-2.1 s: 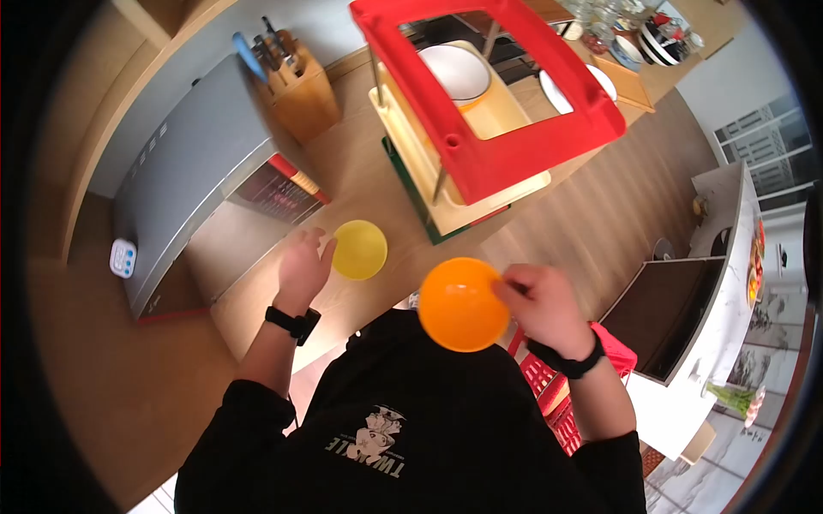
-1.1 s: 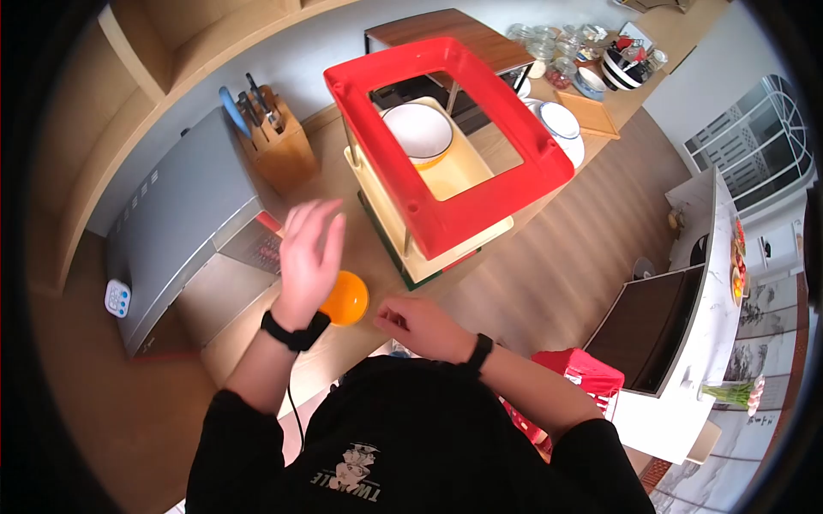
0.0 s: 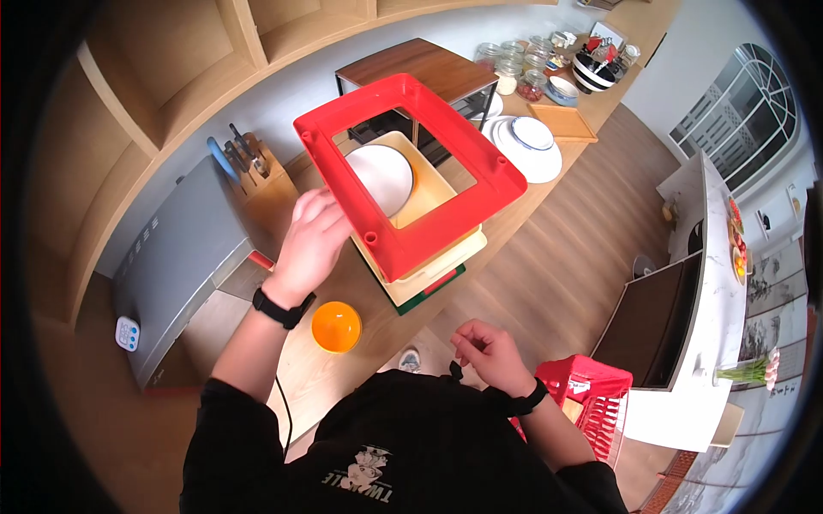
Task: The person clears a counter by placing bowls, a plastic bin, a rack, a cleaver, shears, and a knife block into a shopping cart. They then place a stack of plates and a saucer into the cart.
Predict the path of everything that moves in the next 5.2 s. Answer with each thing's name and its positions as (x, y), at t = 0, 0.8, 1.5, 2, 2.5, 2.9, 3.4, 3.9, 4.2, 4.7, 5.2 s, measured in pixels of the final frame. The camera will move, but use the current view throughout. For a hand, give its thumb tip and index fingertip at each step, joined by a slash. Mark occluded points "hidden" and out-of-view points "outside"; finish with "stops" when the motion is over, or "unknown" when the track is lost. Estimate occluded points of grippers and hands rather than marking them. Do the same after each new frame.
white bowl with dark rim: (378, 180) (317, 327) (290, 345) (296, 348) stops
yellow-orange plastic bowl: (414, 184) (414, 184) (414, 184) (414, 184) (390, 181) (325, 226) (339, 396) (276, 389) stops
cream plastic bin: (418, 195) (418, 195) (418, 195) (418, 195) (418, 195) (418, 195) (418, 195) (418, 195) (418, 195) (427, 223) (511, 330)
left hand: (346, 231)/(358, 217) (315, 359)/(320, 352) (299, 373)/(300, 367) (347, 249)/(343, 227) (376, 214)/(380, 201) (324, 273)/(326, 262) (333, 428)/(340, 423) (291, 418)/(290, 416) (293, 410)/(283, 400) (408, 273)/(420, 236) (397, 240)/(392, 216)
right hand: (456, 340)/(456, 342) (445, 329)/(446, 333) (447, 329)/(448, 333) (486, 342)/(494, 323) (509, 366)/(514, 354) (532, 375)/(537, 364) (524, 380)/(526, 369) (493, 379)/(493, 366) (470, 309)/(465, 303) (461, 251)/(451, 251) (554, 382)/(546, 370)

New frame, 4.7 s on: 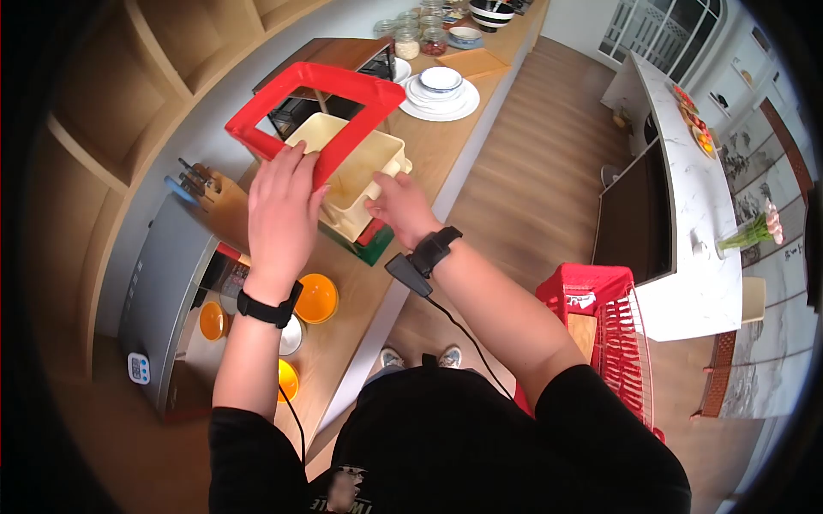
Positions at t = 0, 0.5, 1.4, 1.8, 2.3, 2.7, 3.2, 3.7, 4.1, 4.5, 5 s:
cream plastic bin: (350, 170) (445, 225) (606, 362) (617, 349) (631, 303) (600, 282) (606, 302) (620, 372) (611, 372) (627, 343) (581, 278)
left hand: (317, 186)/(312, 151) (309, 171)/(301, 156) (289, 163)/(283, 148) (319, 170)/(312, 154) (313, 180)/(310, 162) (302, 183)/(297, 167) (279, 180)/(276, 159) (267, 177)/(259, 157) (268, 176)/(262, 154) (271, 176)/(265, 156) (323, 174)/(316, 157)
right hand: (376, 173)/(371, 180) (508, 258)/(496, 251) (610, 378)/(603, 382) (617, 377)/(612, 379) (647, 347)/(642, 343) (626, 326)/(623, 320) (615, 342)/(614, 335) (620, 390)/(613, 394) (610, 383)/(606, 391) (618, 380)/(622, 377) (612, 330)/(611, 312)

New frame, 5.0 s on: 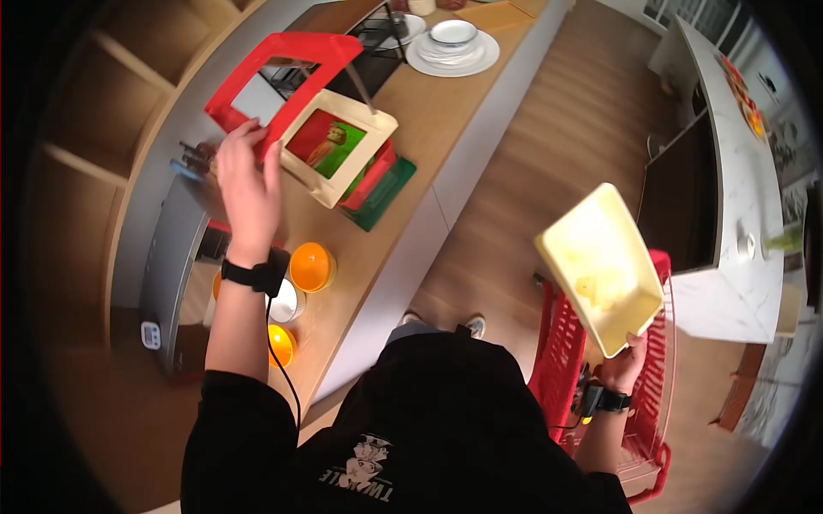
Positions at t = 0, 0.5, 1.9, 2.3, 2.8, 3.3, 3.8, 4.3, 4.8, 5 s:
cream plastic bin: (601, 269) (525, 249) (344, 64) stops
red plastic bin with green packet: (338, 154) (338, 154) (338, 154) (349, 153) (377, 171) (388, 170) (396, 179) (416, 194) (462, 203) (491, 177)
dark green plastic bin: (381, 193) (381, 193) hidden hidden hidden hidden hidden hidden (443, 254) (465, 225)
left hand: (272, 143)/(263, 126) (377, 237)/(377, 233) (281, 164)/(258, 121) (282, 169)/(259, 119) (283, 166)/(259, 119) (283, 165)/(259, 119) (281, 154)/(258, 119) (285, 157)/(259, 117) (274, 167)/(250, 119) (260, 178)/(242, 127)
right hand: (633, 335)/(637, 311) (592, 299)/(592, 281) (435, 146)/(448, 157) (369, 161)/(379, 181) (401, 179)/(416, 196) (421, 190)/(427, 198) (448, 206)/(439, 208) (473, 229)/(469, 218) (528, 260)/(521, 249) (561, 246)/(553, 235)

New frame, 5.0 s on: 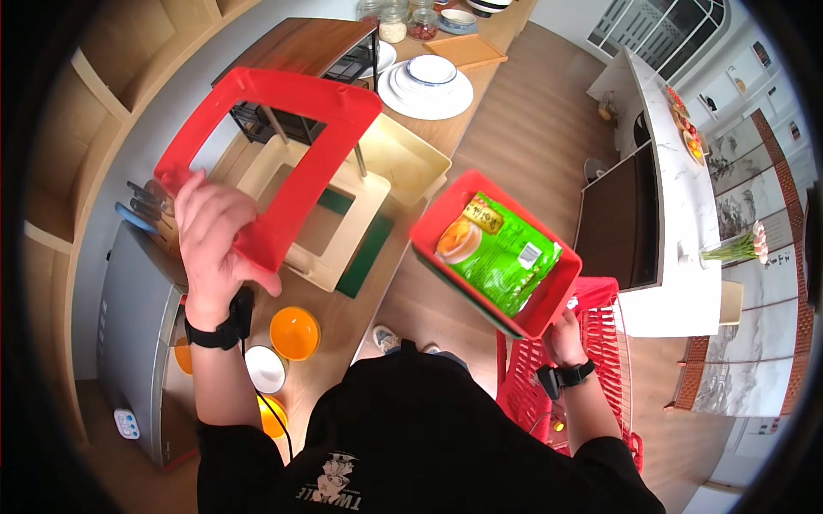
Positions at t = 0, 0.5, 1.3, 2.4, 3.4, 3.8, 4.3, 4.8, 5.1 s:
red, cream and green three-tier rack: (296, 195) (292, 211) (294, 204) (317, 221) (688, 291) (718, 308) (718, 287) (719, 276) (718, 276)
red plastic bin with green packet: (495, 253) (433, 140) (394, 130) (386, 126) stops
dark green plastic bin: (463, 293) (423, 196) (393, 185) hidden (416, 163) stops
left hand: (287, 289)/(245, 212) (303, 322)/(248, 245) (305, 316)/(248, 242) (377, 369)/(319, 301) (420, 319)/(412, 305) (431, 310)/(424, 304) (409, 303)/(399, 309) (424, 304)/(413, 311) (414, 307)/(404, 312)
right hand: (548, 305)/(539, 295) (482, 190)/(471, 189) (438, 161)/(434, 169) (392, 263)/(375, 256) (674, 340)/(670, 332) (698, 336)/(696, 331) (705, 310)/(703, 306) (710, 299)/(707, 297) (709, 293)/(706, 291)

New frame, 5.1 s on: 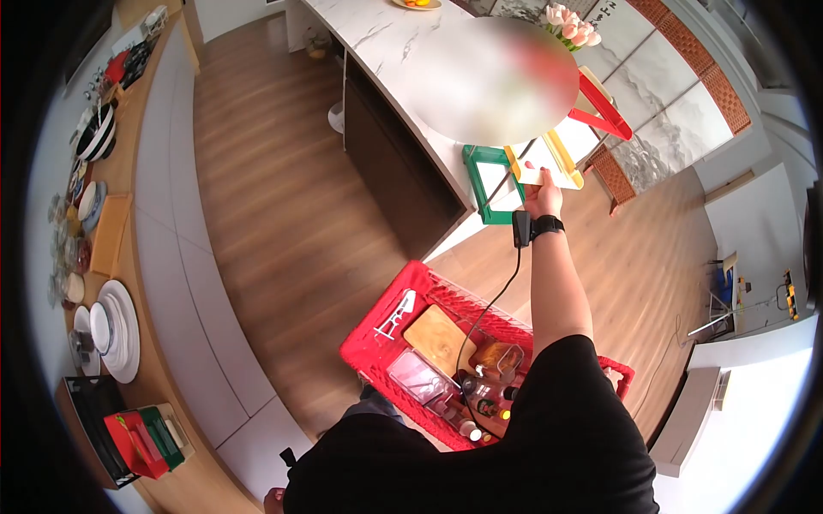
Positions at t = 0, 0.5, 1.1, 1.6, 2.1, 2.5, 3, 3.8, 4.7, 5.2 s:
cream plastic bin: (179, 430) (179, 430) (179, 430) (179, 430) (179, 430) (179, 430) (188, 447) hidden hidden hidden
red, cream and green three-tier rack: (540, 152) (526, 126) (507, 110) (507, 132) stops
red plastic bin with green packet: (135, 443) (135, 443) (135, 443) (135, 443) (135, 443) (135, 443) (137, 442) outside outside outside
dark green plastic bin: (162, 436) (162, 436) (162, 436) (162, 436) (162, 436) (162, 436) (176, 442) outside (237, 512) (226, 510)
left hand: (281, 490)/(285, 491) (288, 492)/(290, 493) (288, 489)/(289, 492) (244, 499)/(245, 496) (144, 473)/(152, 469) (168, 467)/(176, 463) (177, 456)/(183, 456) outside stops
right hand: (547, 170)/(541, 168) (535, 145)/(527, 144) (538, 160)/(516, 159) (438, 292)/(439, 286) (368, 394)/(368, 381) (406, 438)/(407, 430) (393, 453)/(393, 444) outside/(207, 501) outside outside

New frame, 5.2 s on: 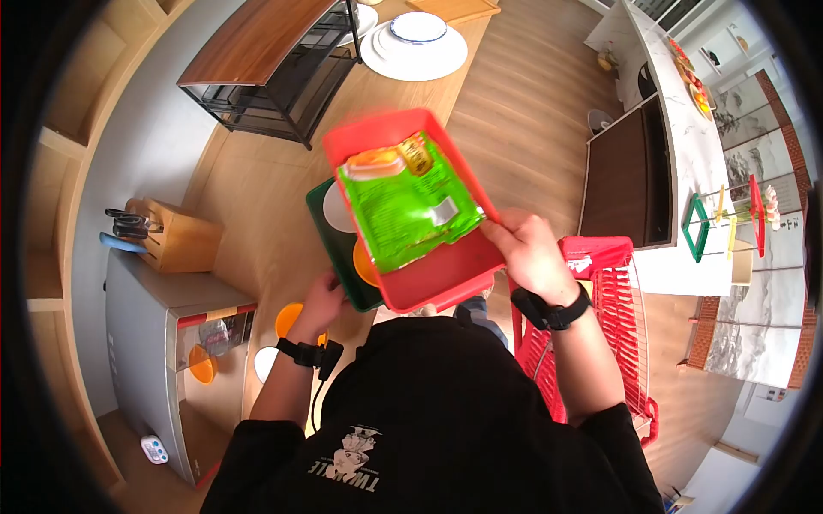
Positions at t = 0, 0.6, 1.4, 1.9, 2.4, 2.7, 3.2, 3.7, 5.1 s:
red plastic bin with green packet: (414, 209) (364, 226) (350, 215) (446, 147) (474, 176) (461, 191) (448, 207) (466, 218) (462, 224)
dark green plastic bin: (342, 247) (359, 268) (383, 297) (353, 232) stops
orange plastic bowl: (365, 262) (365, 262) (365, 262) (365, 262) (294, 272) (296, 328) (317, 328) stops
small plain white bowl: (338, 207) (338, 207) (338, 207) (338, 207) (338, 207) (338, 207) (338, 207) (330, 210) (264, 383)
left hand: (347, 281)/(351, 269) (354, 282)/(355, 269) (340, 276)/(339, 262) (319, 233)/(307, 234) (261, 270)/(257, 278) (267, 328)/(264, 331) (295, 275)/(278, 267) (318, 230)/(317, 227) (312, 297)/(282, 284)
right hand: (491, 224)/(491, 229) (429, 234)/(434, 230) (417, 220)/(418, 227) (507, 191)/(497, 191) (531, 219)/(516, 217) (521, 230)/(506, 227) (514, 245)/(501, 246) (530, 257)/(516, 256) (528, 254)/(515, 250)

